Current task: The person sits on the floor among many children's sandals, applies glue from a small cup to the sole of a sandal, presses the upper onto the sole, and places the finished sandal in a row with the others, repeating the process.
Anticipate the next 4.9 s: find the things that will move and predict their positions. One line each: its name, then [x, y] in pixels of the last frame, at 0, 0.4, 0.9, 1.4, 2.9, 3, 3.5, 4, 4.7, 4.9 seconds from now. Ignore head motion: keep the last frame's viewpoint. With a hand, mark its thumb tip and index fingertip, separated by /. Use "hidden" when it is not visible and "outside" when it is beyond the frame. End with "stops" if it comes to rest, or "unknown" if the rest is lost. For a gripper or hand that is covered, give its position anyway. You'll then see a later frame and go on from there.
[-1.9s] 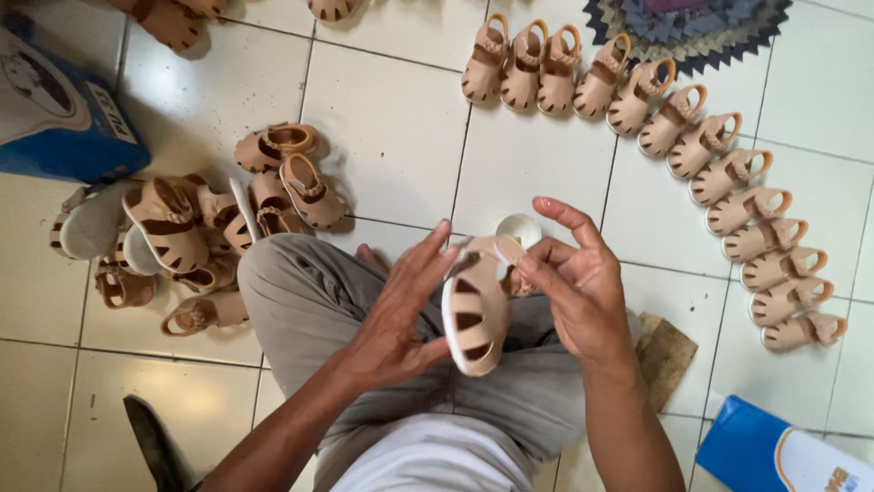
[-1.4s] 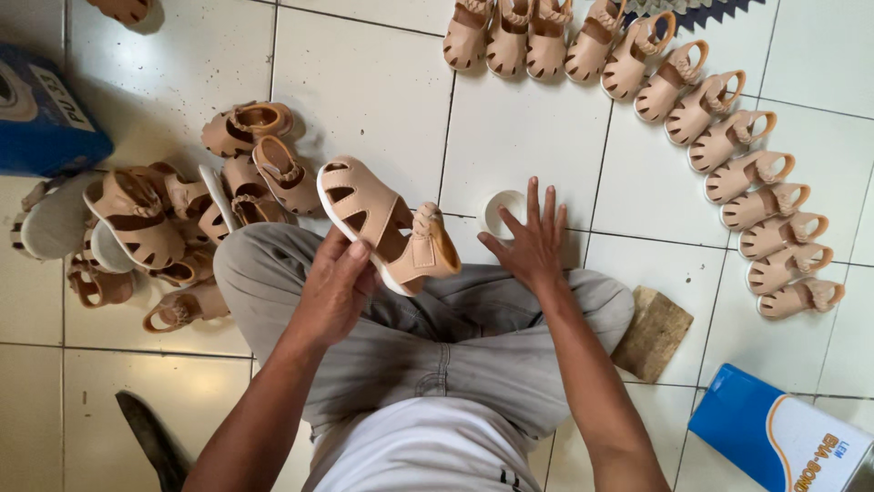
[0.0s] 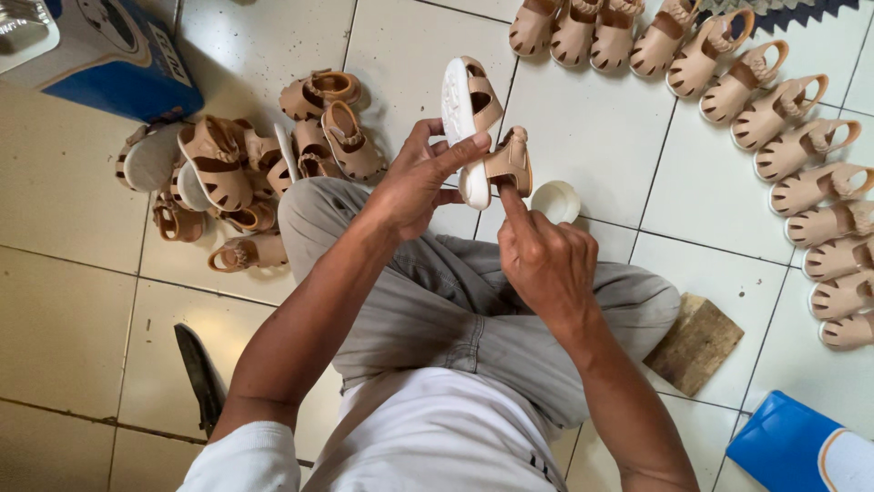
beige child's sandal with white sole: [482, 134] [484, 125] [475, 119] [477, 121] [507, 112] [506, 112] [503, 117] [499, 117] [486, 115] [490, 116]
left hand: [482, 138]/[458, 124] [486, 127]/[460, 118] [473, 124]/[454, 115] [460, 115]/[467, 115] [507, 112]/[493, 112] [506, 113]/[493, 112] [505, 118]/[491, 116] [498, 117]/[482, 114] [484, 113]/[473, 116] [491, 115]/[473, 116]
right hand: [516, 217]/[507, 182] [512, 199]/[508, 178] [529, 225]/[520, 193] [524, 203]/[571, 147] [535, 188]/[531, 166] [533, 186]/[530, 170] [531, 193]/[530, 176] [528, 219]/[526, 186] [530, 202]/[542, 192] [524, 218]/[523, 189]

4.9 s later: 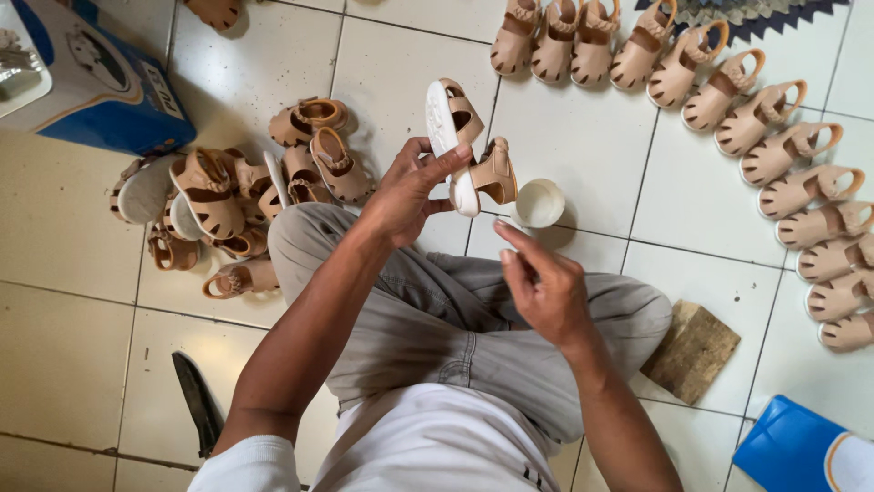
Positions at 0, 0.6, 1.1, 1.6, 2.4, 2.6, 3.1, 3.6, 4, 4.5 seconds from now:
beige child's sandal with white sole: [466, 148] [468, 160] [474, 219] [480, 269] [478, 139] [456, 50] [474, 18] stops
beige child's sandal with white sole: hidden outside outside outside outside outside outside outside [395, 20] [489, 183]
left hand: [464, 149]/[450, 146] [468, 165]/[455, 154] [478, 248]/[462, 194] [499, 243]/[493, 215] [482, 152]/[471, 121] [483, 78]/[429, 39] [476, 63]/[441, 13] outside outside [475, 158]/[482, 157]
right hand: [505, 249]/[502, 221] [498, 231]/[502, 223] [507, 228]/[547, 164] [515, 262]/[524, 207] [576, 227]/[648, 168] [597, 241]/[670, 188] [608, 243]/[679, 194] [578, 241]/[635, 197] [569, 225]/[619, 174] [521, 161]/[569, 90]

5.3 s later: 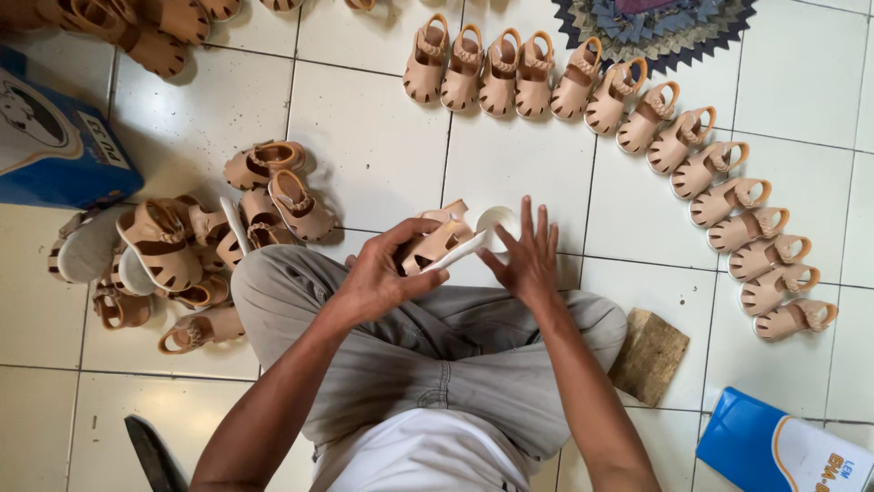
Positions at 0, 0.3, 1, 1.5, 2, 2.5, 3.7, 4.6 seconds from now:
beige child's sandal with white sole: [440, 242] [427, 242] [471, 290] [474, 301] [476, 314] [478, 314] [458, 289] [465, 302]
left hand: [443, 279]/[442, 233] [427, 277]/[427, 230] [458, 343]/[481, 277] [458, 356]/[488, 292] [455, 368]/[488, 308] [453, 367]/[487, 307] [437, 342]/[457, 287] [445, 355]/[470, 301]
right hand: [472, 245]/[492, 217] [468, 240]/[491, 231] [555, 347]/[498, 281] [545, 368]/[499, 291] [512, 383]/[489, 297] [524, 388]/[497, 301] [496, 258]/[487, 242] [521, 280]/[477, 276]

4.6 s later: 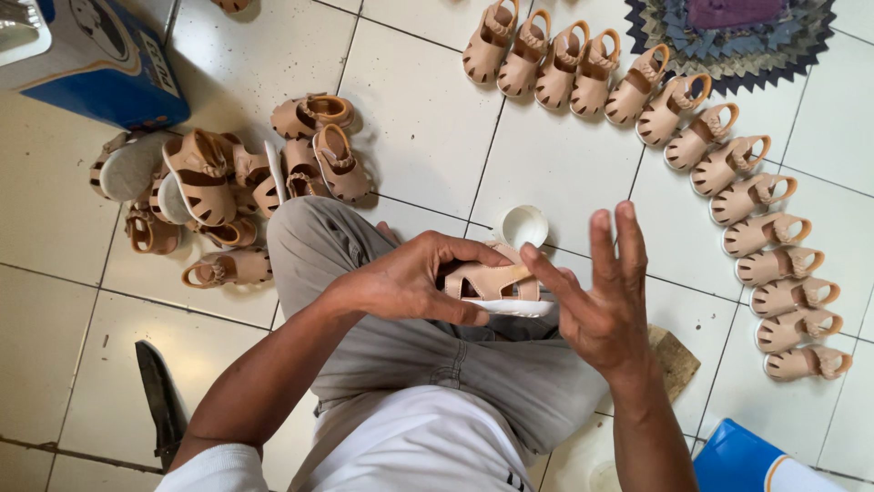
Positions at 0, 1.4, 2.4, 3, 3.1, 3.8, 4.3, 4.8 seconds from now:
beige child's sandal with white sole: [497, 283] [487, 272] [494, 231] [471, 200] [460, 192] [454, 184] [470, 193] [476, 196]
left hand: [483, 326]/[514, 277] [487, 283]/[479, 280] [451, 185]/[470, 194] [455, 163]/[461, 160] [435, 154]/[448, 154] [419, 142]/[447, 149] [436, 153]/[454, 156] [449, 159]/[465, 156]
right hand: [565, 267]/[523, 255] [526, 280]/[578, 225] [528, 263]/[584, 242] [509, 245]/[537, 215] [490, 246]/[512, 223] [515, 248]/[514, 242] [520, 264]/[506, 236] [517, 256]/[499, 235]

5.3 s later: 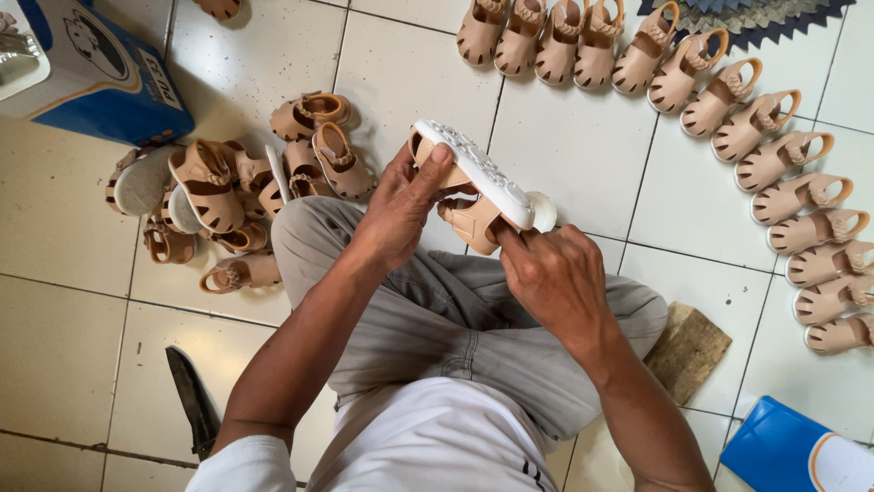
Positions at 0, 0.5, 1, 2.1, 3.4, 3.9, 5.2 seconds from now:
beige child's sandal with white sole: [471, 184] [470, 187] [449, 184] [469, 187] [455, 184] [457, 181] [468, 183]
left hand: [443, 152]/[459, 147] [439, 153]/[455, 145] [416, 150]/[417, 142] [441, 153]/[457, 147] [424, 151]/[437, 136] [424, 149]/[441, 141] [439, 155]/[454, 146]
right hand: [511, 244]/[502, 227] [519, 255]/[505, 234] [506, 237]/[532, 209] [516, 246]/[500, 228] [498, 224]/[526, 205] [542, 241]/[549, 232] [514, 240]/[502, 230]

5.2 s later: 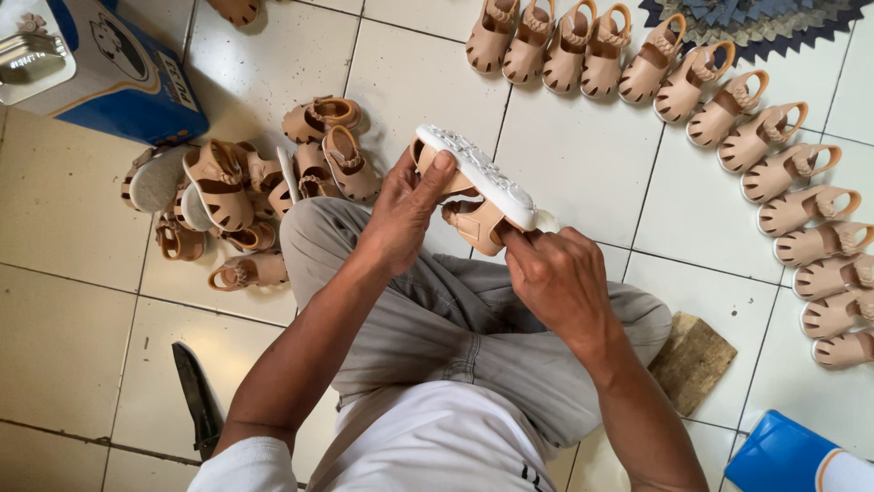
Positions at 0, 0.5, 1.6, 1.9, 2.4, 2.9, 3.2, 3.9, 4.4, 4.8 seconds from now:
beige child's sandal with white sole: [474, 187] [475, 189] [644, 210] [624, 187] [620, 178] [526, 202] [505, 240] [514, 246] [462, 159] [441, 23]
left hand: [446, 157]/[461, 150] [449, 160]/[462, 149] [458, 205]/[455, 194] [476, 208]/[462, 196] [487, 212]/[478, 196] [527, 220]/[528, 200] [493, 259]/[506, 245] [498, 269]/[516, 253] [486, 198]/[468, 155] [460, 60]/[431, 14]
right hand: [517, 243]/[506, 233] [517, 242]/[507, 232] [647, 211]/[709, 174] [685, 221]/[764, 209] [587, 191]/[686, 165] [509, 249]/[589, 208] [566, 210]/[592, 165] [542, 232]/[567, 179] [600, 199]/[609, 173] [604, 242]/[630, 227]

